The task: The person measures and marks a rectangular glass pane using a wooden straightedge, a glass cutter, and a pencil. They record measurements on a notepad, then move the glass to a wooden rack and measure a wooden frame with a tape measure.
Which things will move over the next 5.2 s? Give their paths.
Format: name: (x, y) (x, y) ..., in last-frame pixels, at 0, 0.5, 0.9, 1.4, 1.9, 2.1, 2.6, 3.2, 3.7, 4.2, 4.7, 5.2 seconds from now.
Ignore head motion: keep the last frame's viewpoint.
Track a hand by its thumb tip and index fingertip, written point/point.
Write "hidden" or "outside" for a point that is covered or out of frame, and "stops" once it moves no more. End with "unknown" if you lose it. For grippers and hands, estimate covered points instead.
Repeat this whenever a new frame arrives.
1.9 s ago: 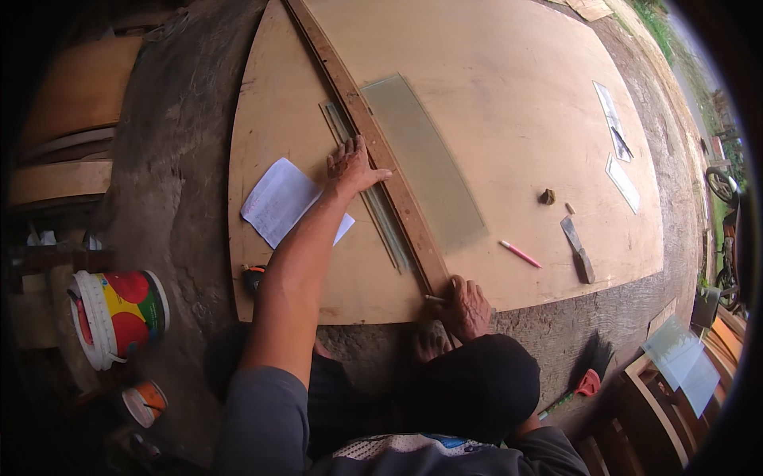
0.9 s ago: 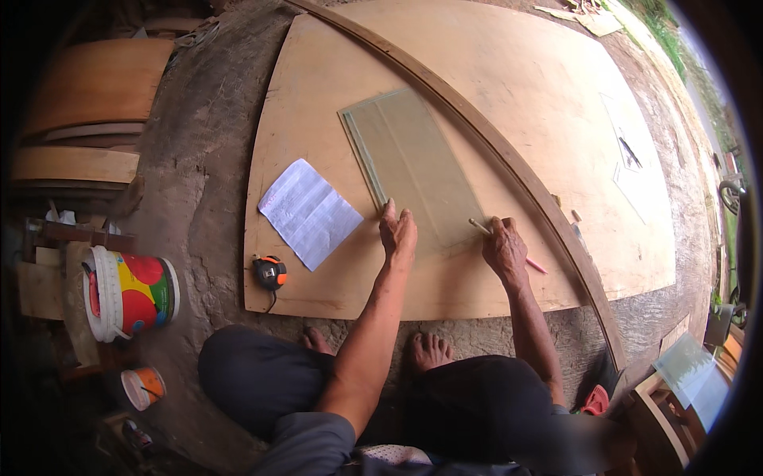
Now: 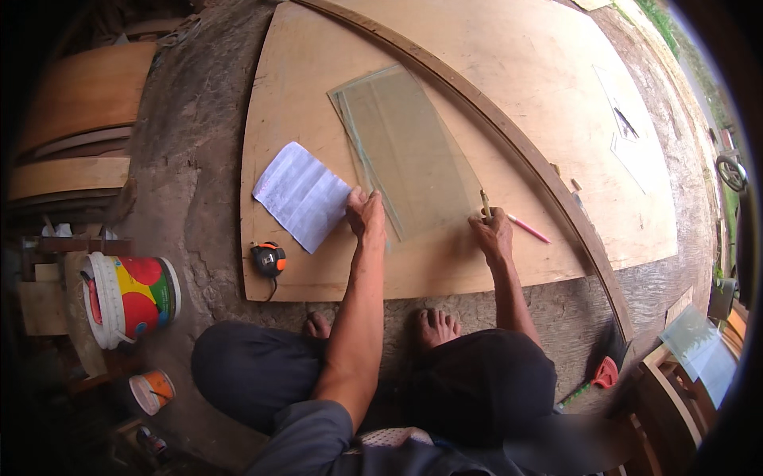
brass-coloured glass cutter: (486, 209) (490, 211) (493, 212) (498, 214) (465, 239) (464, 239) (464, 240) (470, 239) (477, 236) (471, 237) (470, 239) (485, 217)
large clear glass pane: (405, 155) (405, 157) (406, 156) (406, 159) (407, 159) (407, 157) (406, 158) (407, 157) (392, 153) (359, 145) (399, 138) (445, 133)
narrow rectangular glass strip: hidden hidden hidden hidden hidden hidden hidden hidden (448, 150) (445, 155) (440, 154) (466, 158)
left hand: (375, 191)/(357, 188) (370, 196)/(369, 196) (421, 246)/(431, 260) (408, 234)/(416, 234) (416, 234)/(433, 234) (417, 234)/(432, 234) (415, 233)/(433, 234) (414, 234)/(424, 233) (409, 233)/(404, 220) (377, 214)/(368, 199) (406, 207)/(398, 190) (458, 219)/(459, 199)
right hand: (472, 218)/(487, 213) (475, 216)/(478, 223) (475, 217)/(475, 225) (477, 215)/(476, 222) (443, 228)/(439, 231) (443, 229)/(440, 233) (443, 229)/(440, 232) (453, 225)/(448, 223) (462, 222)/(459, 216) (454, 226)/(452, 220) (456, 234)/(451, 249) (468, 211)/(459, 210)

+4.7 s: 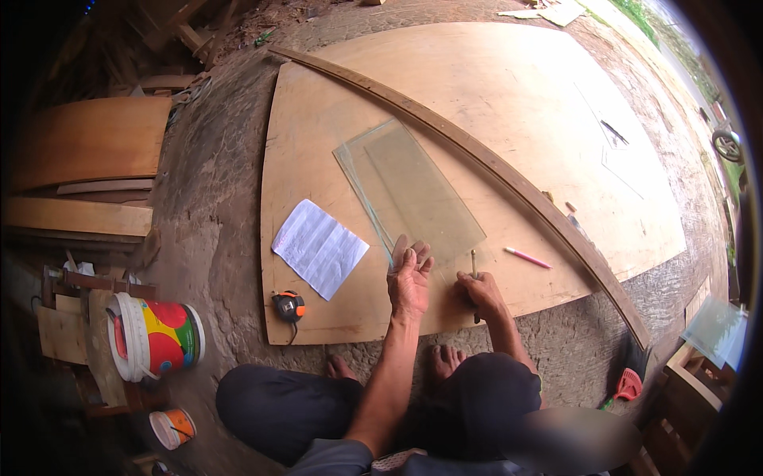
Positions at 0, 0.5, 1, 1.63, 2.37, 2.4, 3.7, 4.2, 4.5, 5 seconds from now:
brass-coloured glass cutter: (475, 276) (501, 249) (600, 217) (627, 235) (598, 209) (577, 211) (468, 220) (465, 221) (455, 229) (443, 288)
large clear glass pane: (399, 189) (443, 179) (427, 194) (409, 199) (410, 204) (410, 204) (407, 202) (403, 204) stops
narrow rectangular glass strip: (434, 200) (447, 202) (585, 188) (648, 216) (638, 221) stops
left hand: (410, 252)/(402, 237) (457, 258)/(458, 239) (456, 251)/(458, 243) (387, 254)/(388, 248) (391, 256)/(387, 252) (392, 256)/(388, 252) (390, 245)/(378, 244) (391, 246)/(382, 249) (383, 243)/(375, 245) (382, 228)/(389, 230)
right hand: (460, 273)/(458, 287) (465, 250)/(459, 249) (582, 200)/(576, 195) (637, 218)/(631, 224) (591, 214)/(590, 213) (569, 214)/(568, 211) (471, 228)/(476, 227) (465, 230)/(474, 229) (452, 243)/(466, 226) (442, 294)/(444, 262)

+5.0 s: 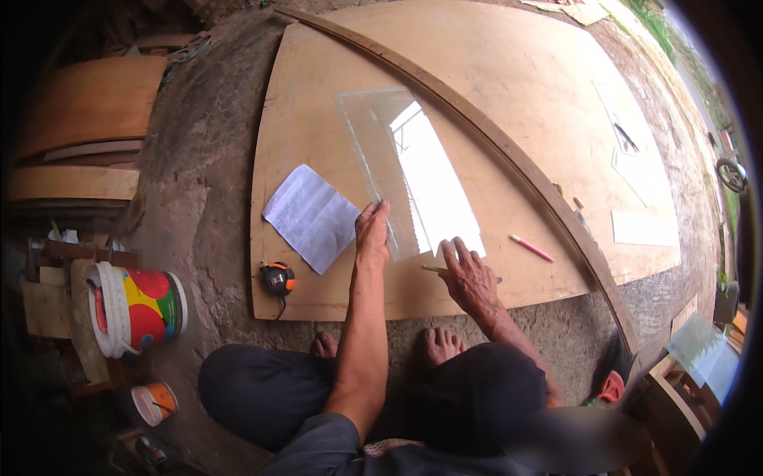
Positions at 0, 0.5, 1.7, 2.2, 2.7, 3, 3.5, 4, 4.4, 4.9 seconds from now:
brass-coloured glass cutter: (453, 274) (489, 259) (458, 272) (487, 254) (521, 257) stops
pink marker pen: (532, 249) (532, 249) (532, 249) (532, 249) (532, 249) (531, 242) (481, 227) (388, 272) (374, 278) (428, 201)
large clear glass pane: (405, 176) (391, 177) (302, 173) (313, 171) (330, 177) (309, 171) (309, 177) (340, 182) (338, 176) (331, 181)
narrow rectangular glass strip: (433, 184) (433, 177) (406, 191) stops
left hand: (384, 201)/(391, 203) (365, 204)/(371, 199) (290, 208)/(296, 199) (298, 205)/(303, 197) (313, 206)/(315, 200) (299, 207)/(304, 200) (301, 210)/(307, 201) (336, 205)/(343, 199) (327, 200)/(334, 198) (320, 208)/(326, 220)
right hand: (442, 276)/(447, 242) (483, 244)/(481, 228) (445, 259)/(438, 265) (479, 250)/(486, 238) (490, 253)/(493, 236) (540, 250)/(538, 238) (481, 233)/(478, 226) (397, 261)/(381, 238) (380, 266)/(367, 242) (411, 187)/(406, 196)

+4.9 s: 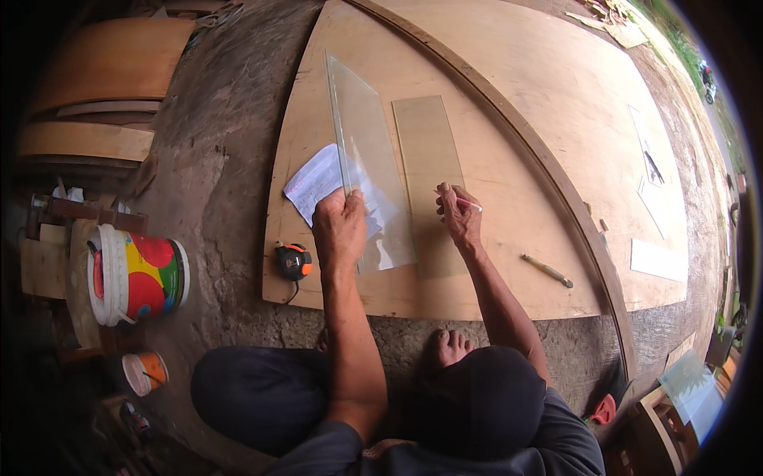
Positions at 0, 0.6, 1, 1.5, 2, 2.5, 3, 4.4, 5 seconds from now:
pink marker pen: (463, 201) (451, 204) (454, 197) (475, 198) (488, 191) (506, 207) (504, 221) (508, 234) (504, 229)
large clear glass pane: (368, 167) (374, 167) (374, 164) (377, 162) (430, 154) (442, 173) (443, 176) stops
left hand: (353, 193)/(357, 207) (369, 192)/(366, 207) (369, 190)/(366, 207) (380, 187)/(375, 210) (418, 186)/(419, 191) (396, 210)/(392, 202) (403, 207)/(399, 201) (407, 220)/(409, 220) (410, 216)/(413, 226)
right hand: (446, 184)/(438, 192) (437, 193)/(439, 196) (445, 189)/(445, 190) (454, 179)/(448, 185) (470, 194)/(469, 162) (494, 204)/(496, 191) (502, 215)/(505, 198) (510, 231)/(512, 213) (510, 227)/(509, 206)

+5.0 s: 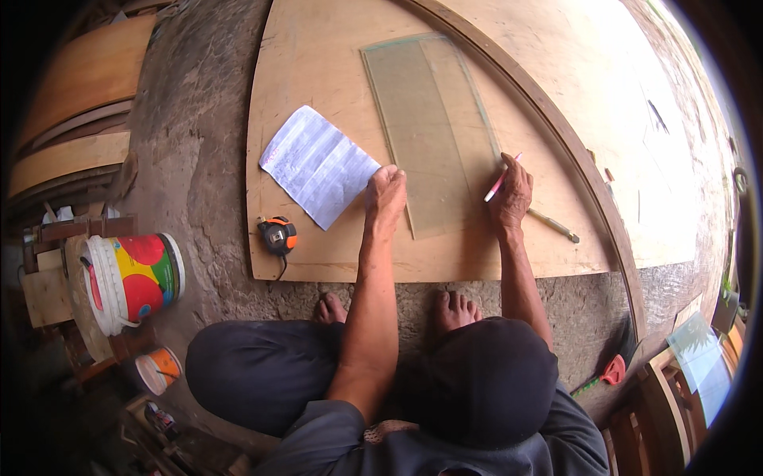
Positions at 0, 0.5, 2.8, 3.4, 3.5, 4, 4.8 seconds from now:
pink marker pen: (501, 180) (504, 184) (516, 199) stops
left hand: (397, 172)/(401, 182) (408, 178)/(403, 197) (410, 120)/(393, 117) stops
right hand: (507, 177)/(505, 155) (508, 180)/(507, 159) (520, 191)/(523, 172) stops

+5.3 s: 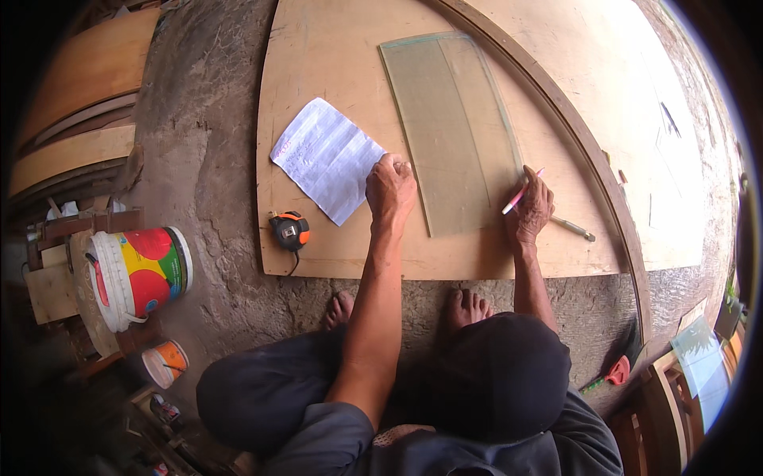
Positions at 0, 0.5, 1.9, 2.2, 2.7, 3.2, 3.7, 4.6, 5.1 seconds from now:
pink marker pen: (521, 193) (512, 190) (565, 211) (560, 209) (572, 214) (572, 214) (572, 214) (572, 214) hidden
metal putty knife: hidden hidden (626, 211) (626, 211) (625, 216) (670, 201) (493, 78) (474, 64) (470, 61)
left hand: (408, 164)/(399, 160) (418, 182)/(414, 186) (409, 119)/(379, 99) (424, 125)/(395, 98) (434, 134)/(422, 112) (438, 134)/(431, 113) (458, 134)/(447, 108) (468, 140)/(454, 113) (467, 137)/(454, 112)
right hand: (520, 191)/(527, 167) (510, 194)/(522, 166) (580, 217)/(582, 214) (587, 220)/(586, 215) (625, 219)/(623, 219) (674, 198)/(680, 187) (501, 87)/(478, 65) (466, 57)/(450, 46) (461, 54)/(452, 49)

